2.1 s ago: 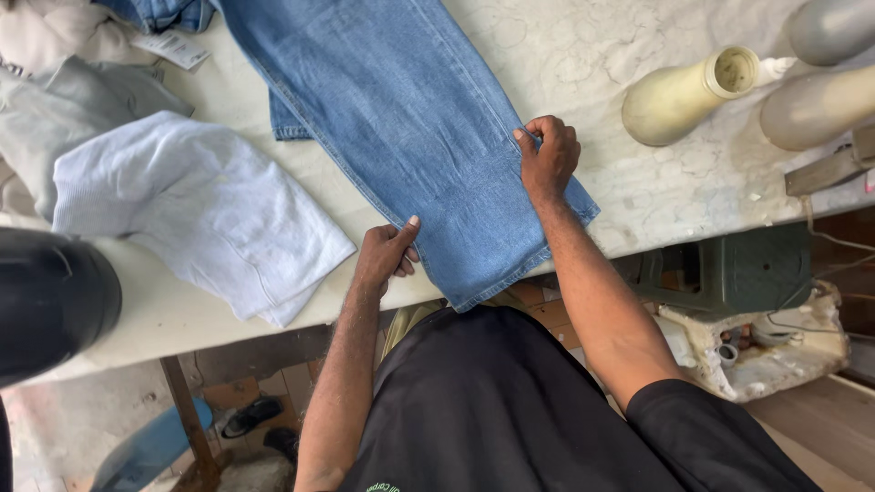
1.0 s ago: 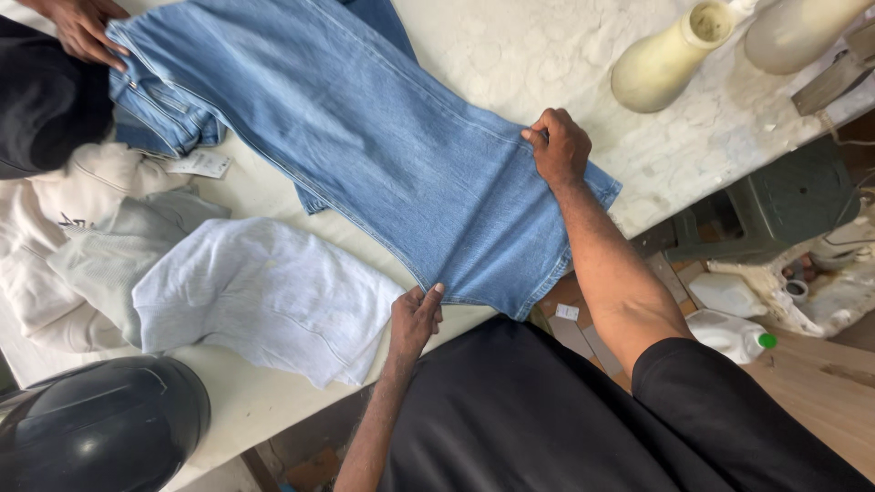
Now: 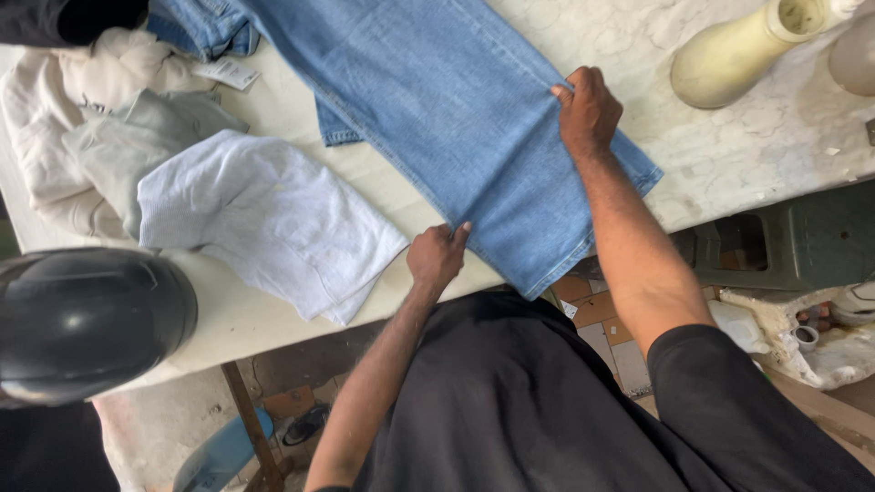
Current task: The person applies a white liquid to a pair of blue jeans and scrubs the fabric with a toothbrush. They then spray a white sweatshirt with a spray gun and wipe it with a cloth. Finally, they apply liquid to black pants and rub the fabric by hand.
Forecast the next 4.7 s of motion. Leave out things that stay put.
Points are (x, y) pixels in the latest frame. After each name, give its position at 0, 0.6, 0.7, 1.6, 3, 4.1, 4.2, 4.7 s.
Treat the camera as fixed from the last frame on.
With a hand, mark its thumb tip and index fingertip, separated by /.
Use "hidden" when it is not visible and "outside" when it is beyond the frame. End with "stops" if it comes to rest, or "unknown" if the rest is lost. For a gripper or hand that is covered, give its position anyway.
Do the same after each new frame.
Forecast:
blue jeans: (417, 75) (421, 68) (421, 65) (435, 74) stops
small white squeeze bottle: (846, 7) (846, 7) (846, 7) (846, 7) (697, 188) (546, 143) (550, 143) (537, 170)
left hand: (468, 223)/(455, 250) (438, 173)/(403, 150) (427, 167)/(386, 143) (446, 171)/(444, 153) (695, 210)/(682, 174) (551, 152)/(535, 145) (554, 151)/(539, 144) (529, 176)/(519, 168)
right hand: (550, 82)/(570, 76) (468, 279)/(466, 234) (474, 274)/(471, 234) (508, 295)/(505, 282) (705, 191)/(704, 176) (623, 193)/(630, 176) stops

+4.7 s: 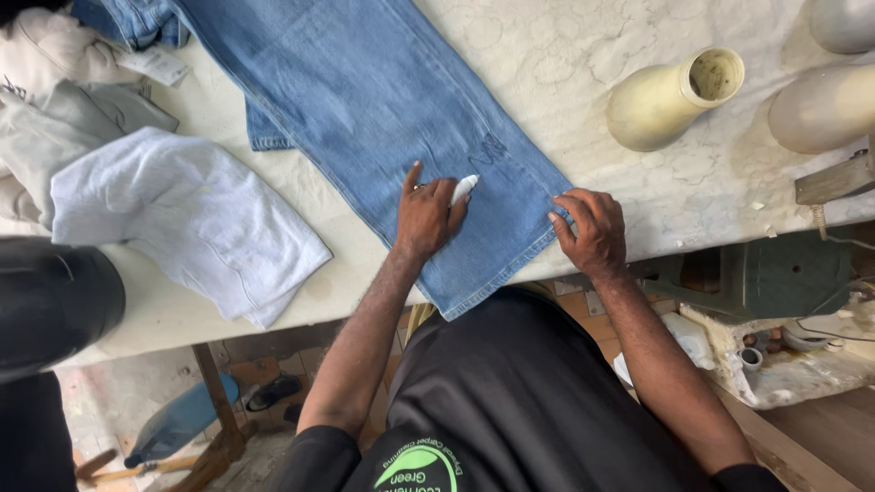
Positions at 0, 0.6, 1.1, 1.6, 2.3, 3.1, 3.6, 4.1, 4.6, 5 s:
small white squeeze bottle: (463, 189) (420, 213) (393, 238) (375, 247) (383, 258) (424, 187) (390, 231) (430, 183) (475, 145) (487, 144)
left hand: (459, 191)/(451, 181) (434, 220)/(424, 205) (414, 243)/(403, 229) (393, 246)/(383, 238) (398, 256)/(389, 246) (435, 192)/(424, 183) (400, 235)/(388, 221) (437, 193)/(428, 180) (474, 153)/(464, 142) (484, 156)/(475, 143)
right hand: (552, 215)/(558, 200) (555, 209)/(562, 196) (559, 206)/(564, 192) (561, 204)/(566, 190) (560, 203)/(565, 189) (557, 208)/(564, 193) (459, 312)/(491, 293) (501, 221)/(513, 181) (545, 195)/(555, 167) (544, 193)/(555, 167)

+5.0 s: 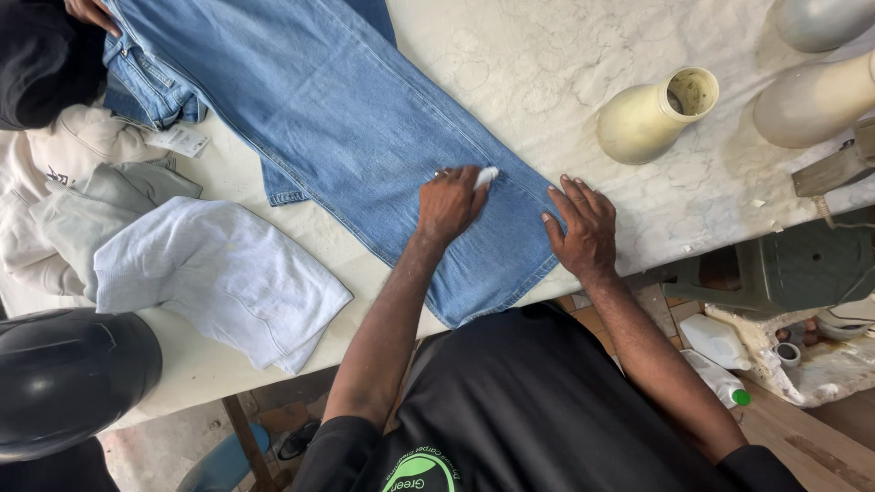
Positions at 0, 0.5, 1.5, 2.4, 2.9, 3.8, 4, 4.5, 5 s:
small white squeeze bottle: (485, 178) (471, 219) (404, 280) (454, 219) (462, 208) (458, 231) (522, 243) (742, 148) (749, 144)
left hand: (484, 187)/(475, 176) (468, 222)/(460, 210) (411, 288)/(401, 283) (453, 223)/(443, 213) (460, 214)/(451, 205) (461, 236)/(453, 226) (519, 252)/(513, 239) (715, 168)/(721, 147) (621, 254)/(619, 236)
right hand: (547, 215)/(554, 189) (545, 214)/(552, 187) (547, 210)/(555, 184) (545, 212)/(552, 186) (545, 212)/(552, 186) (549, 214)/(555, 191) (613, 251)/(613, 239) outside outside

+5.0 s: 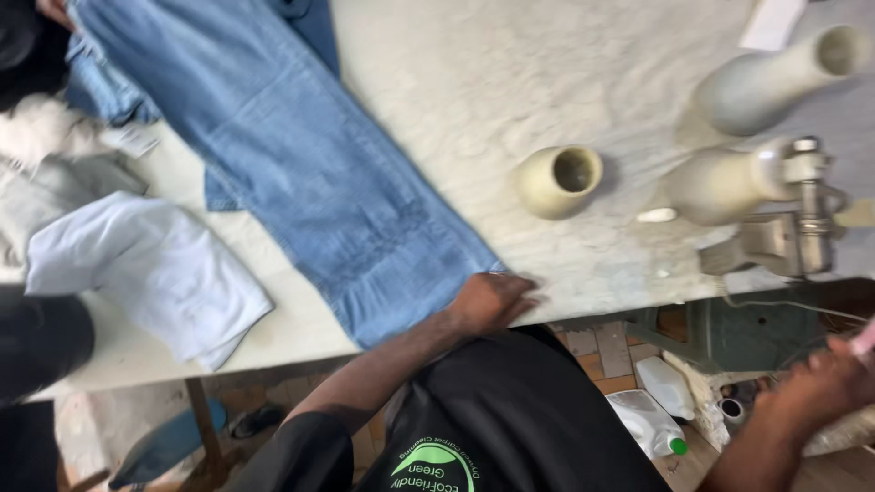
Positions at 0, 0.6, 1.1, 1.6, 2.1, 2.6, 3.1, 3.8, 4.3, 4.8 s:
pink and white toothbrush: (863, 339) (393, 278) (495, 246) (398, 277) (372, 284) (408, 247) (298, 231) (365, 251) (365, 251) (348, 271)
left hand: (532, 305)/(534, 287) (359, 326)/(348, 297) (372, 334)/(358, 296) (368, 337)/(358, 298) (364, 335)/(352, 298) (356, 323)/(350, 293) (299, 245)/(308, 236) (364, 245)/(380, 240) (361, 231)/(394, 252) (352, 263)/(366, 285)
right hand: (854, 350)/(838, 337) (402, 297)/(418, 302) (499, 258)/(509, 257) (406, 287)/(424, 291) (395, 295)/(375, 278) (415, 266)/(420, 244) (332, 326)/(338, 293) (339, 327)/(338, 308) (337, 332)/(336, 314) (336, 335)/(336, 317)

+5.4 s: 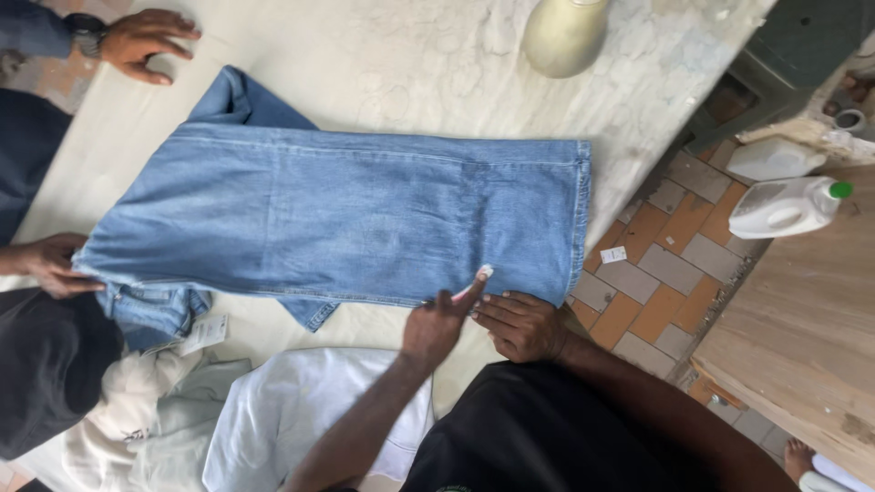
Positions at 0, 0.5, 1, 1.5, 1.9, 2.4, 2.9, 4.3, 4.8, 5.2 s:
pink and white toothbrush: (463, 292) (459, 278) (459, 251) (472, 223) (458, 207) (459, 214) (448, 211) (436, 307) (417, 300) (410, 293)
left hand: (457, 290)/(488, 263) (446, 274)/(481, 255) (454, 237)/(485, 232) (464, 226)/(494, 200) (444, 211)/(479, 187) (447, 209)/(488, 193) (444, 215)/(456, 220) (450, 297)/(444, 305) (438, 287)/(449, 312) (426, 286)/(432, 298)
right hand: (492, 326)/(478, 312) (495, 326)/(478, 311) (497, 326)/(480, 312) (498, 324)/(480, 311) (496, 322)/(478, 309) (498, 323)/(481, 309) (497, 319)/(480, 306) (481, 292)/(470, 269) (444, 217)/(439, 155) (451, 241)/(427, 189)

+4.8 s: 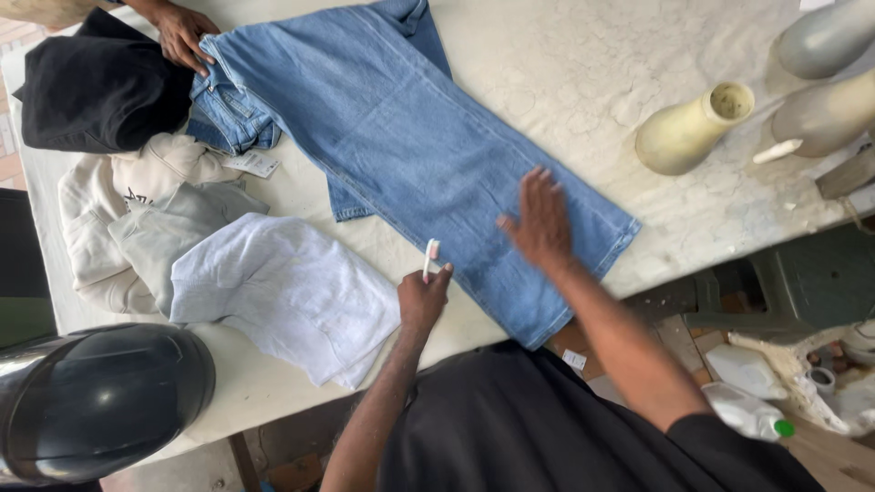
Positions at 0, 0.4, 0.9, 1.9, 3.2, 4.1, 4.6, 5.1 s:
blue jeans: (403, 137) (403, 137) (403, 137) (403, 137) (424, 160) stops
pink and white toothbrush: (427, 268) (422, 260) (403, 271) (398, 253) (390, 246) stops
left hand: (450, 269)/(442, 295) (439, 263)/(435, 276) (420, 267)/(420, 274) (419, 248)/(417, 275) (409, 245)/(404, 264) (407, 238)/(408, 255) stops
right hand: (493, 221)/(522, 173) (484, 242)/(495, 192) (445, 299)/(444, 250) (513, 220)/(527, 173) (495, 276)/(489, 219) (483, 330)/(459, 282) (493, 349)/(466, 296) (488, 347)/(463, 294)

